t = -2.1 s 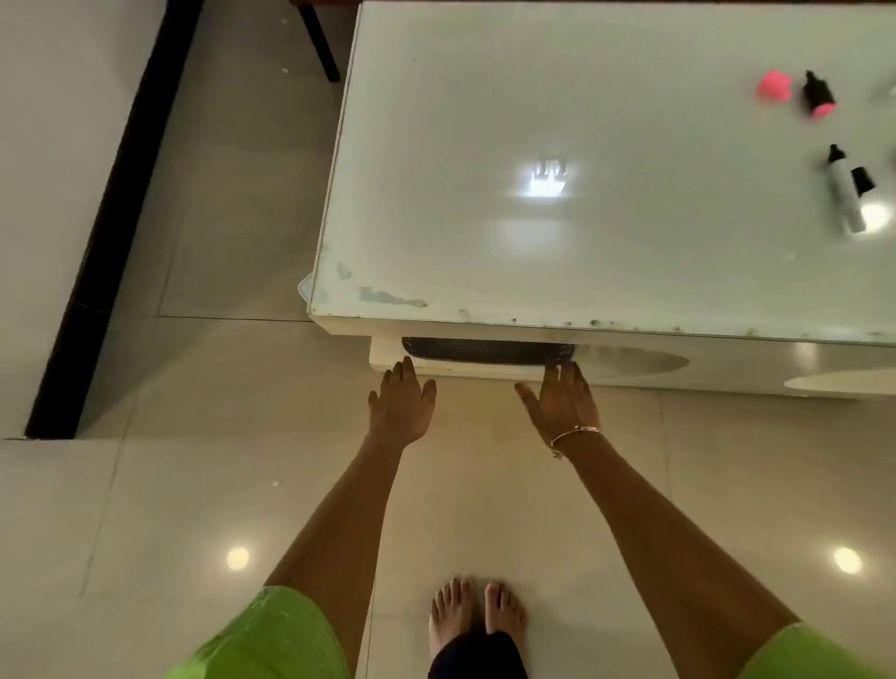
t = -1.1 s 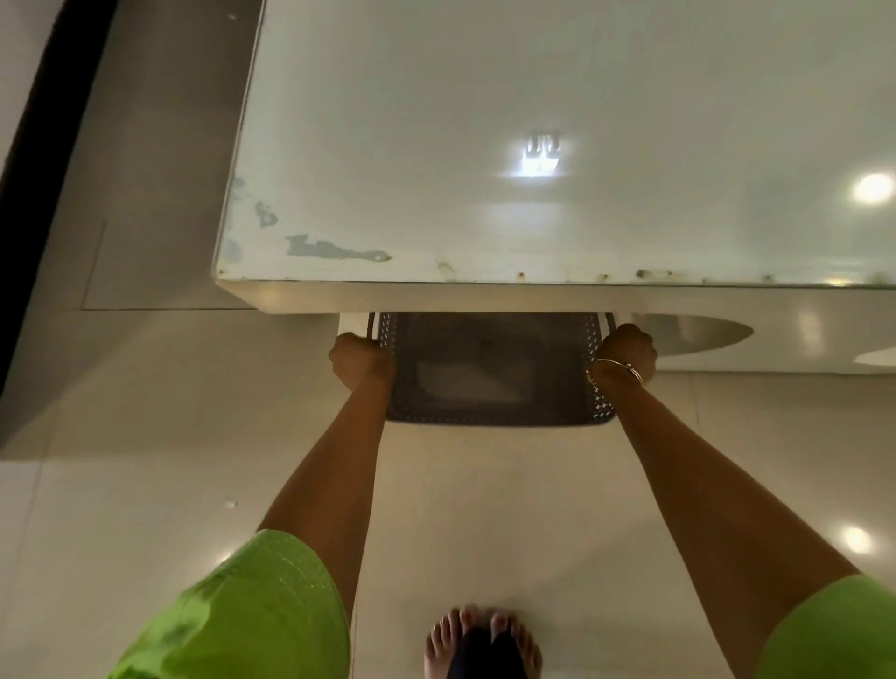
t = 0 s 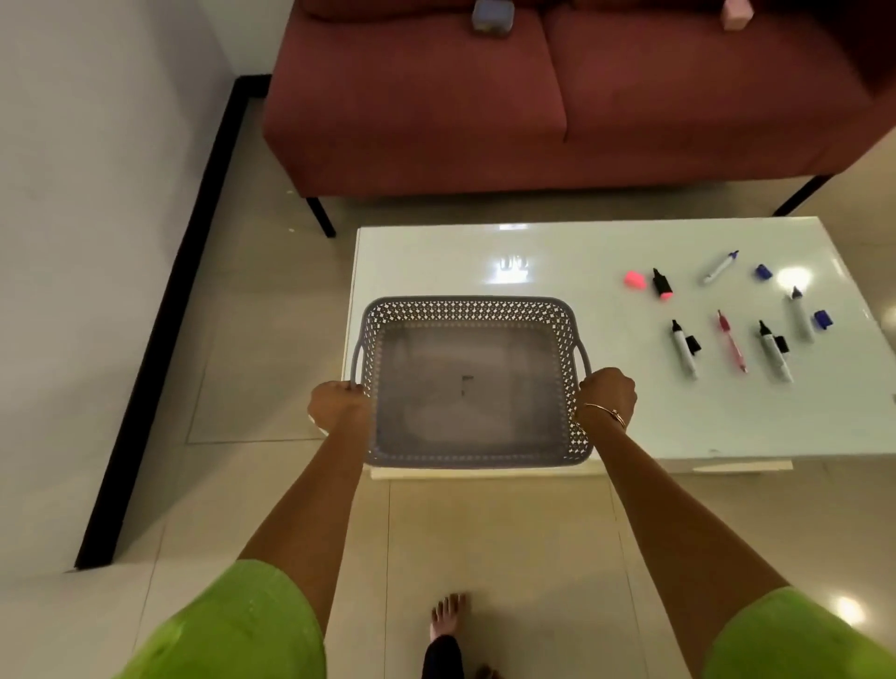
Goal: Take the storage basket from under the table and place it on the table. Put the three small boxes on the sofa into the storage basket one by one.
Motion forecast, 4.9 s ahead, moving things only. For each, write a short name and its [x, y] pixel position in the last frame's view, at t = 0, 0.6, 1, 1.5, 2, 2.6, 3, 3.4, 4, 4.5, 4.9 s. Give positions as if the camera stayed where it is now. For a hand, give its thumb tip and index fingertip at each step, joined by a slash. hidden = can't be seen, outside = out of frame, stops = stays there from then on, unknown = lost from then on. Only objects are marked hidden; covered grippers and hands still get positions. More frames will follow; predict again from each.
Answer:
grey perforated storage basket: [472, 382] [477, 366] stops
blue square box: [493, 15] [493, 15] [493, 15] [493, 15] [493, 15] [493, 15] [493, 15] [493, 15] [497, 10] [542, 80] [491, 249]
left hand: [356, 389]/[353, 388] [382, 376]/[378, 375] [404, 350]/[374, 318] [264, 312]/[249, 274] [212, 174]/[197, 126] [317, 27]/outside outside outside [464, 3]/outside [513, 61]/[539, 47] [482, 171]/[521, 158]
right hand: [594, 388]/[589, 387] [577, 367]/[574, 368] [478, 344]/[507, 307] [280, 310]/[309, 273] [216, 169]/[268, 157] [324, 14]/[365, 17] outside [460, 2]/outside [471, 13]/outside [515, 66]/[557, 69] [468, 223]/[505, 254]

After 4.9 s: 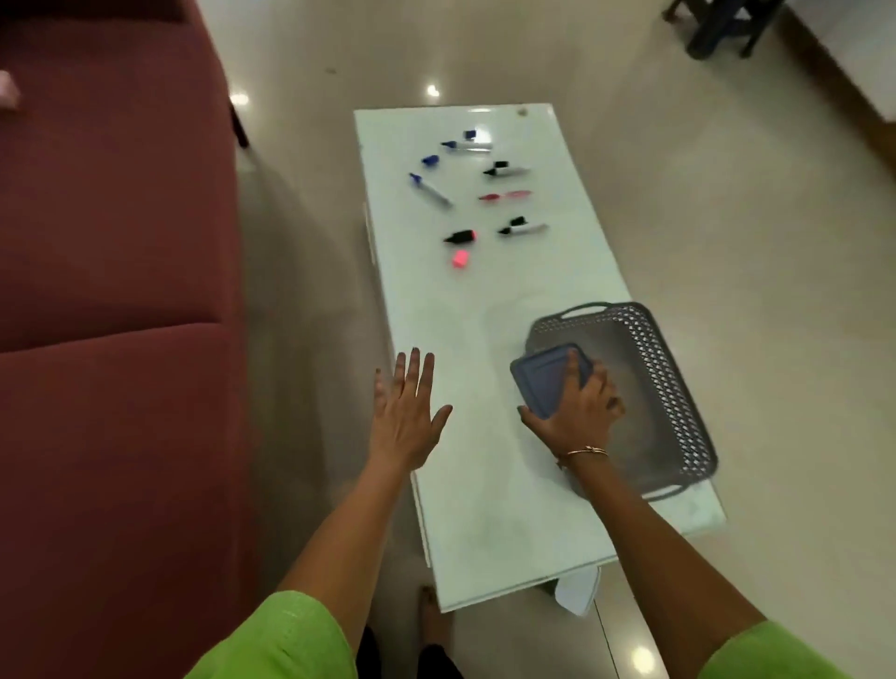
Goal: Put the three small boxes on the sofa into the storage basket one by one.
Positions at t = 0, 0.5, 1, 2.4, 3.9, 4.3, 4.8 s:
blue square box: [553, 378] [607, 437] [600, 442] hidden hidden [600, 452] [600, 452]
small pink box: [7, 91] [7, 91] [7, 91] [7, 91] [209, 93] [498, 232] [591, 394]
left hand: [450, 400]/[426, 350] [516, 446]/[491, 397] [508, 440]/[484, 394] [35, 159]/outside [172, 77]/[160, 56] [447, 194]/[450, 166] [569, 341]/[568, 317]
right hand: [520, 411]/[576, 357] [574, 447]/[629, 430] [569, 465]/[624, 424] [46, 139]/[72, 102] [195, 105]/[225, 80] [474, 236]/[511, 242] [571, 374]/[586, 412]

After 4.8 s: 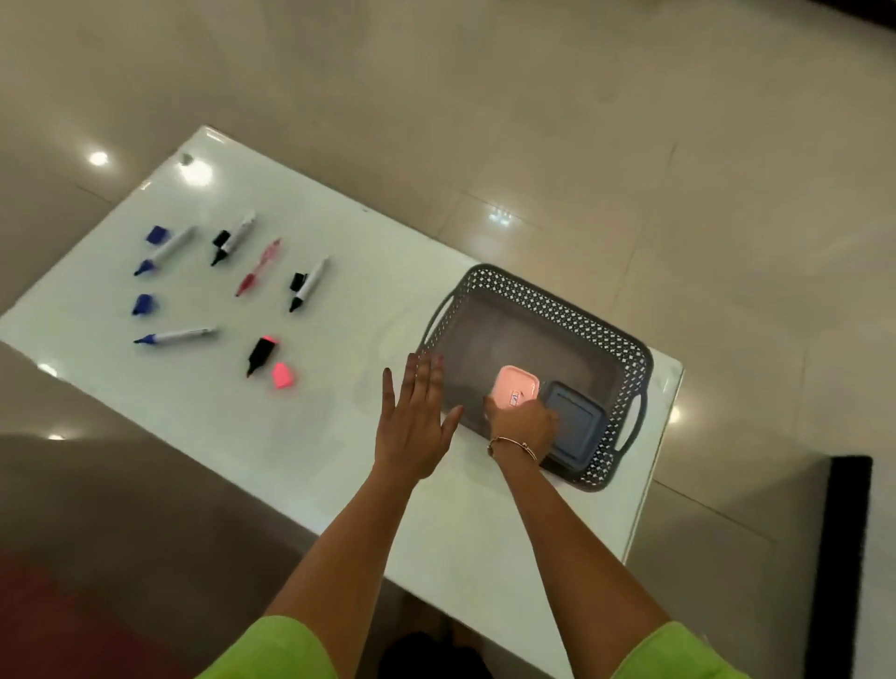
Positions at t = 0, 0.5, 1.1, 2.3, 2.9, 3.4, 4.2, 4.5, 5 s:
teal box with white lid: [638, 491] [638, 491] [638, 491] [627, 474] [701, 460] [716, 338] [576, 355] [581, 361] [581, 361]
left hand: [460, 398]/[434, 359] [464, 387]/[444, 352] [596, 411]/[580, 354] [627, 492]/[616, 457] [709, 474]/[713, 435] [699, 369]/[667, 322] [572, 380]/[530, 350] [567, 358]/[513, 343] [542, 268]/[491, 281]
right hand: [485, 396]/[525, 411] [472, 391]/[528, 392] [605, 410]/[638, 376] [606, 490]/[636, 461] [677, 485]/[711, 442] [720, 392]/[738, 305] [584, 393]/[586, 331] [580, 361]/[556, 317] [574, 263]/[527, 237]

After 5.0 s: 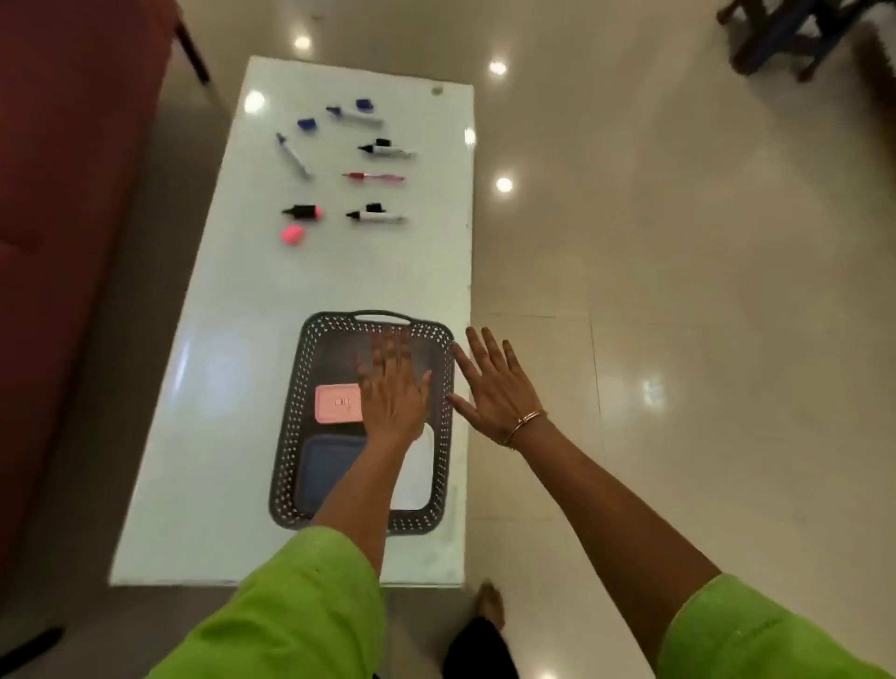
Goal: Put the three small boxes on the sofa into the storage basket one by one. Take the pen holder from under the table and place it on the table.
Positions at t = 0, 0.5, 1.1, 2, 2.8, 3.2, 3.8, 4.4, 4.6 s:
brown compartment pen holder: hidden hidden hidden hidden hidden [509, 162] [498, 119] [405, 224] [402, 220]
left hand: [430, 367]/[398, 329] [437, 314]/[399, 280] [450, 206]/[408, 191] [472, 198]/[458, 211] unknown
right hand: [448, 393]/[457, 342] [465, 315]/[452, 272] [457, 202]/[429, 180] [475, 181]/[468, 175] unknown

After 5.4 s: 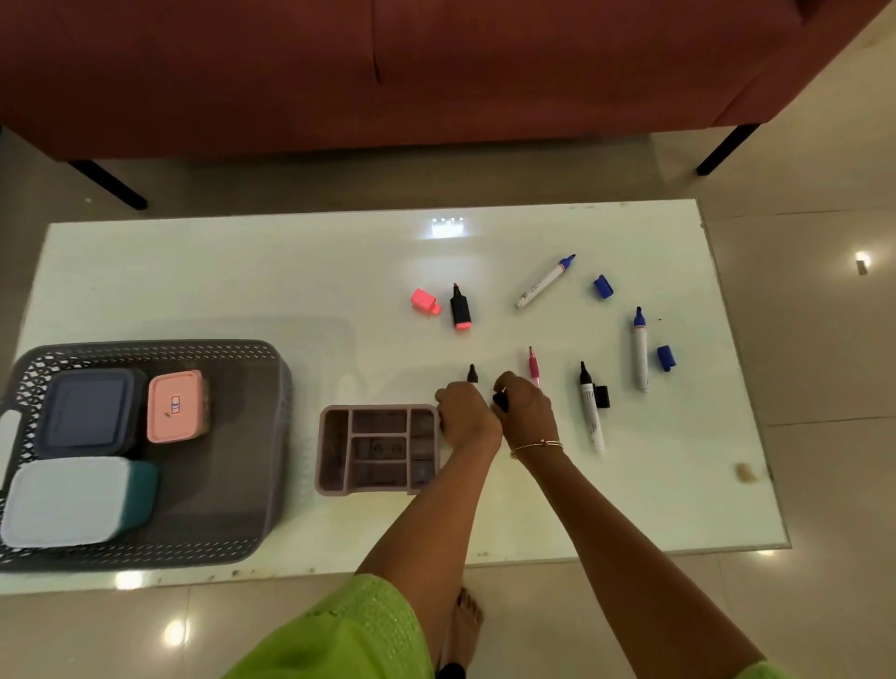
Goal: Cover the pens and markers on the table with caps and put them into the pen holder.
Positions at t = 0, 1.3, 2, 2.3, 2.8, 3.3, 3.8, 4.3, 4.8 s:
white marker with black tip: [473, 384] [460, 409] [417, 419] [429, 406] [424, 421] [420, 435] stops
black marker cap: [500, 399] [481, 389] [440, 382] [438, 372] [429, 391] [421, 408] stops
pink pen: [533, 367] [533, 367] [533, 367] [533, 367] [533, 372] [533, 377] [467, 403] [426, 433] [430, 426]
left hand: [479, 398]/[464, 395] [458, 413]/[450, 396] [366, 445]/[367, 389] [356, 431]/[360, 384] [464, 382]/[466, 344] [517, 382]/[513, 353] [426, 337]/[432, 292] [367, 361]/[372, 315] [409, 297]/[416, 266]
right hand: [499, 399]/[500, 393] [479, 373]/[486, 369] [413, 391]/[430, 372] [415, 383]/[427, 362] [495, 377]/[503, 359] [522, 378]/[543, 364] [481, 397]/[490, 385] [424, 429]/[431, 421] [446, 311]/[470, 304]

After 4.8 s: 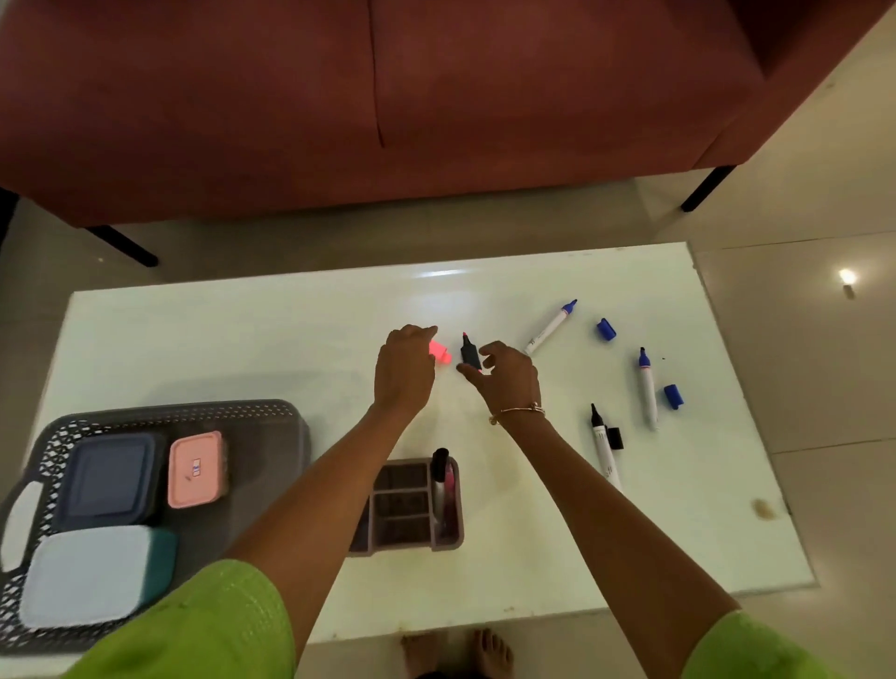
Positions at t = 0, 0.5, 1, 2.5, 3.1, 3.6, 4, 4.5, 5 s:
black and pink highlighter: [470, 354] [474, 357] [466, 367] [369, 464] [357, 503] stops
pink highlighter cap: [438, 351] [439, 352] [432, 356] [350, 461] [356, 489] stops
white marker with black tip: [605, 445] [605, 445] [605, 445] [605, 445] [605, 445] [603, 432] [610, 415] [583, 421] [546, 447]
black marker cap: [615, 438] [615, 438] [615, 438] [615, 438] [615, 438] [615, 438] [648, 409] [614, 419] [582, 440]
left hand: [423, 352]/[428, 321] [432, 353]/[432, 350] [429, 365]/[437, 346] [311, 400]/[325, 376] [507, 384]/[517, 365] [612, 433]/[590, 437] [620, 430]/[603, 424] [592, 425]/[594, 416] [557, 457]/[552, 429]
right hand: [459, 364]/[482, 355] [468, 364]/[477, 356] [460, 375]/[457, 360] [337, 459]/[359, 473] [524, 431]/[526, 421] [613, 427]/[619, 434] [647, 407]/[650, 406] [623, 412]/[609, 413] [583, 431]/[574, 437]

